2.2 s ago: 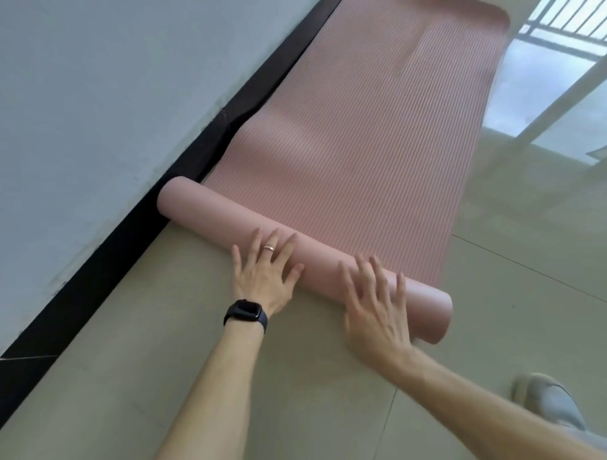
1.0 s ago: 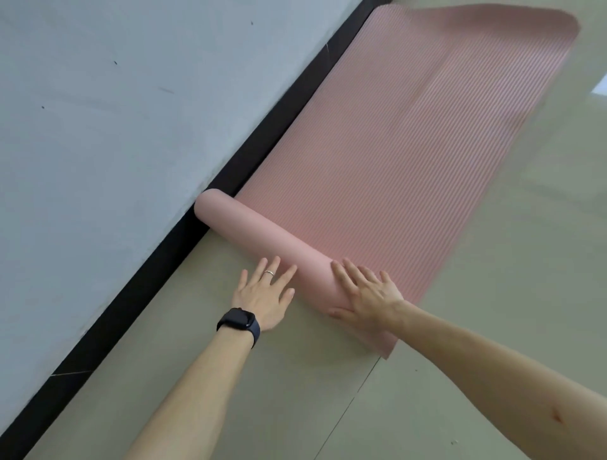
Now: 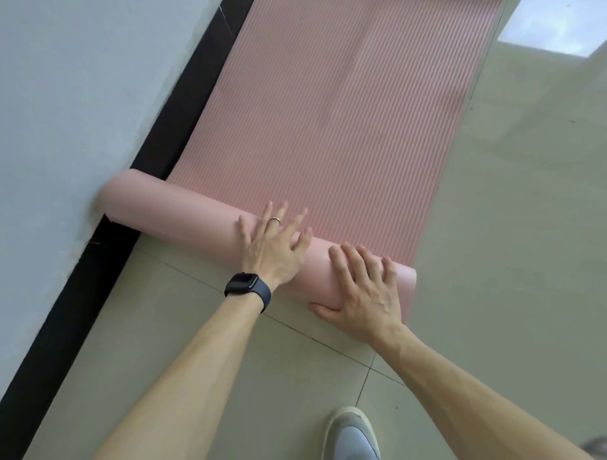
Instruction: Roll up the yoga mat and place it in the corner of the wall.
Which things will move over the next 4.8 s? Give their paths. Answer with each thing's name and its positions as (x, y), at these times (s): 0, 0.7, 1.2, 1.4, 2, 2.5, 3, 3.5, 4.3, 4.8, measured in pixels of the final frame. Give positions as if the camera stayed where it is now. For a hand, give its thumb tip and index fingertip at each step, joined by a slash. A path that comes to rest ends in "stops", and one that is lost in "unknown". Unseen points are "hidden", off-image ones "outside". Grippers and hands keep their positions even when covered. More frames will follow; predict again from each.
pink yoga mat: (294, 194) (301, 141) (315, 116) (313, 110) (346, 65) (361, 14) outside outside outside outside
left hand: (307, 228)/(304, 207) (287, 178)/(281, 172) (296, 119)/(285, 91) (283, 158)/(263, 135) (335, 39)/(329, 21) (338, 14)/(313, 9) (332, 5)/outside outside outside outside
right hand: (314, 308)/(338, 254) (335, 222)/(352, 183) (325, 220)/(349, 166) (333, 190)/(350, 147) (360, 128)/(371, 77) (382, 46)/(380, 5) (417, 24)/outside outside outside outside

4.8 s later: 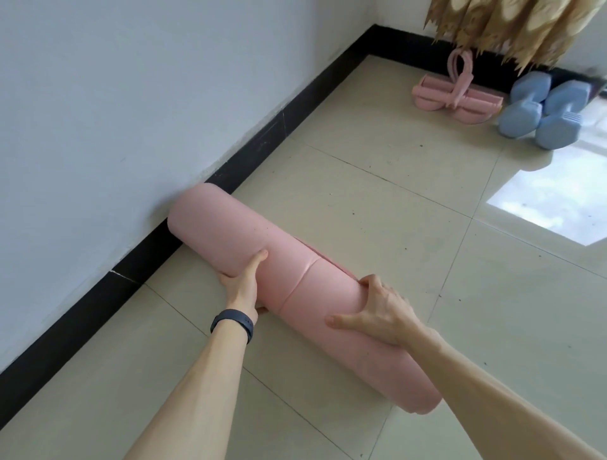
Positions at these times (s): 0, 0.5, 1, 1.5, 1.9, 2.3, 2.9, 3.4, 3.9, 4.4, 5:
pink yoga mat: (302, 289) (322, 133) (358, 76) hidden hidden hidden hidden outside outside outside outside
left hand: (270, 248)/(226, 263) (328, 179)/(227, 70) unknown
right hand: (325, 318)/(359, 282) (399, 159)/(344, 194) outside unknown

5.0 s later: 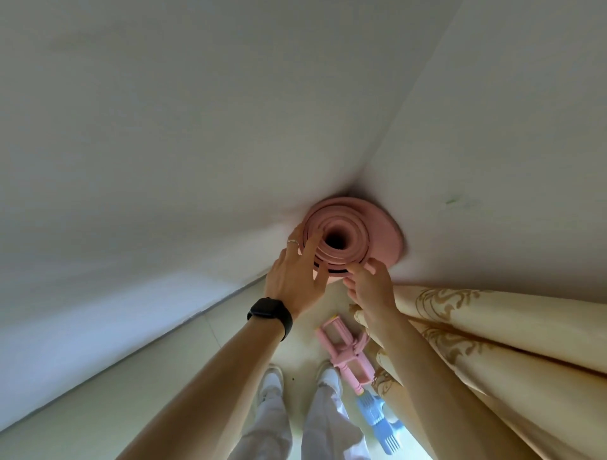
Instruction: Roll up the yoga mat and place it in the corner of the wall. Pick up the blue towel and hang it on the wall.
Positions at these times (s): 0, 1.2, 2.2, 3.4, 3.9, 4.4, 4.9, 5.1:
pink yoga mat: (346, 239) (327, 254) stops
left hand: (322, 263)/(320, 229) outside unknown

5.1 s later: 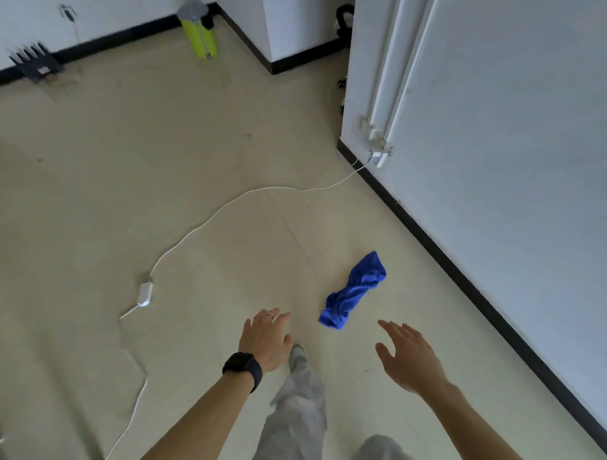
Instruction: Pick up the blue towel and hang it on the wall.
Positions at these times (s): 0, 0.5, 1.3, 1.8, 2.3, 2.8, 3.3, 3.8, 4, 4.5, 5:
blue towel: (353, 289) (353, 289) (353, 288) (374, 284) (473, 292) outside hidden hidden hidden hidden hidden
left hand: (287, 330)/(288, 307) (293, 303)/(291, 292) (303, 322)/(306, 310) (335, 259)/(339, 246) (447, 250)/(450, 252) outside unknown
right hand: (377, 339)/(380, 315) (345, 308)/(349, 299) (345, 310)/(344, 305) (391, 273)/(383, 262) (520, 317)/(511, 300) outside unknown

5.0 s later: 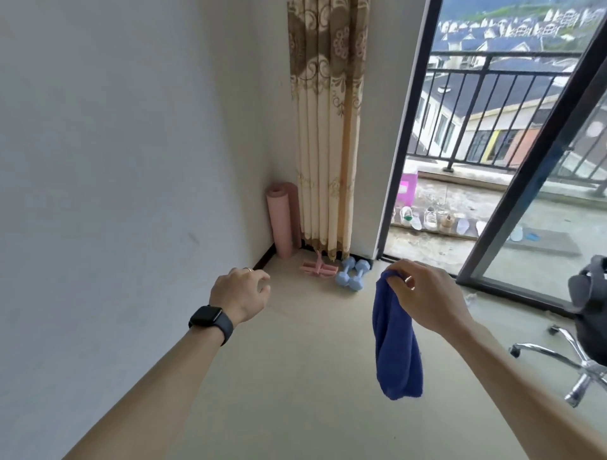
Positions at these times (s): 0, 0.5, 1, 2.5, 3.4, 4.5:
blue towel: (396, 340) (347, 210) (318, 160) (246, 34) (245, 46) hidden
left hand: (266, 283)/(268, 275) (283, 202)/(284, 200) (276, 155)/(274, 156) outside (238, 33)/(232, 15) (277, 215)/(262, 220)
right hand: (395, 276)/(383, 275) (362, 177)/(354, 177) (315, 134)/(309, 135) outside (242, 34)/(240, 18) (270, 182)/(261, 187)

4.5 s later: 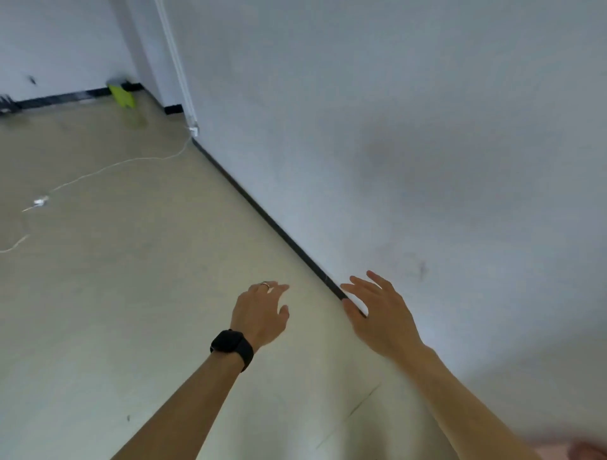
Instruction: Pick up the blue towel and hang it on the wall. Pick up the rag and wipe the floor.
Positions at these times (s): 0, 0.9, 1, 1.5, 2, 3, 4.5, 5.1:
small pale gray rag: hidden outside outside outside outside outside (46, 188) (120, 172)
left hand: (286, 302)/(287, 281) outside outside outside outside outside (38, 179)/(48, 182) (119, 160)/(127, 163)
right hand: (345, 298)/(340, 282) outside outside outside outside outside (44, 185)/(44, 189) (122, 169)/(121, 170)

